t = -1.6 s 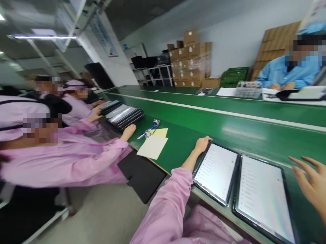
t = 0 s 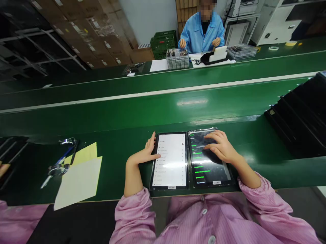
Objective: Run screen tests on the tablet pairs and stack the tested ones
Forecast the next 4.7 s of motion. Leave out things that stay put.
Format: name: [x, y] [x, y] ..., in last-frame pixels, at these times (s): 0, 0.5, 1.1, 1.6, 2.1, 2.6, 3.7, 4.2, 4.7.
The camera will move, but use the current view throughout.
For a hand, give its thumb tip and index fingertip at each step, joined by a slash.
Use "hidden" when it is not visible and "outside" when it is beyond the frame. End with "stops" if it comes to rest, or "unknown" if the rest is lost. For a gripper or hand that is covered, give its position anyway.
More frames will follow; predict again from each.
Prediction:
left hand: [161, 154]/[154, 132] [163, 156]/[153, 131] [161, 165]/[156, 134] [162, 161]/[156, 133] [162, 161]/[157, 133] [164, 155]/[156, 133] unknown
right hand: [212, 147]/[204, 149] [204, 157]/[198, 161] [204, 158]/[198, 161] [208, 151]/[201, 153] [208, 150]/[202, 153] [211, 147]/[202, 149] [206, 128]/[202, 130] [203, 128]/[203, 129] [217, 123]/[208, 129]

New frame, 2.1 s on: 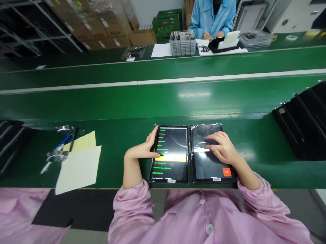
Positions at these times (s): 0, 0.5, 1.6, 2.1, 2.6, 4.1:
left hand: [162, 154]/[157, 126] [164, 148]/[156, 125] unknown
right hand: [211, 148]/[204, 149] [215, 144]/[204, 146] [210, 124]/[205, 125] [206, 123]/[206, 124] [221, 119]/[211, 125] [221, 120]/[216, 126]

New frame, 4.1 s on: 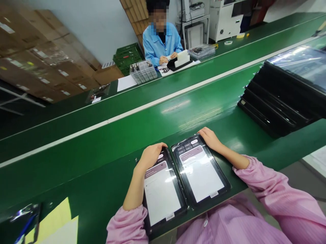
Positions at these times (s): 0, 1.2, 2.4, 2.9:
left hand: [160, 143]/[166, 149] [160, 152]/[163, 139] [165, 177]/[169, 144] [165, 175]/[172, 160]
right hand: [198, 129]/[197, 136] [198, 136]/[195, 143] [204, 164]/[190, 133] [206, 148]/[207, 143]

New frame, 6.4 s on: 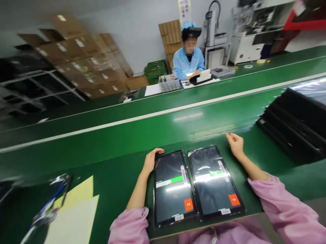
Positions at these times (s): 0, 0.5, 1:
left hand: [154, 149]/[163, 151] [153, 162]/[156, 152] [155, 215]/[151, 190]
right hand: [225, 133]/[234, 142] [230, 135]/[234, 134] [230, 184]/[217, 185]

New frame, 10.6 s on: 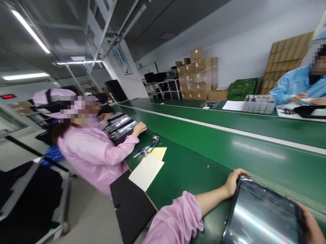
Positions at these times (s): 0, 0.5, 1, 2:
black tablet in clear film: [265, 218] [258, 236] [259, 236] [260, 240]
left hand: [234, 164]/[249, 176] [235, 165]/[246, 174] [240, 168]/[247, 177] [242, 169]/[246, 178]

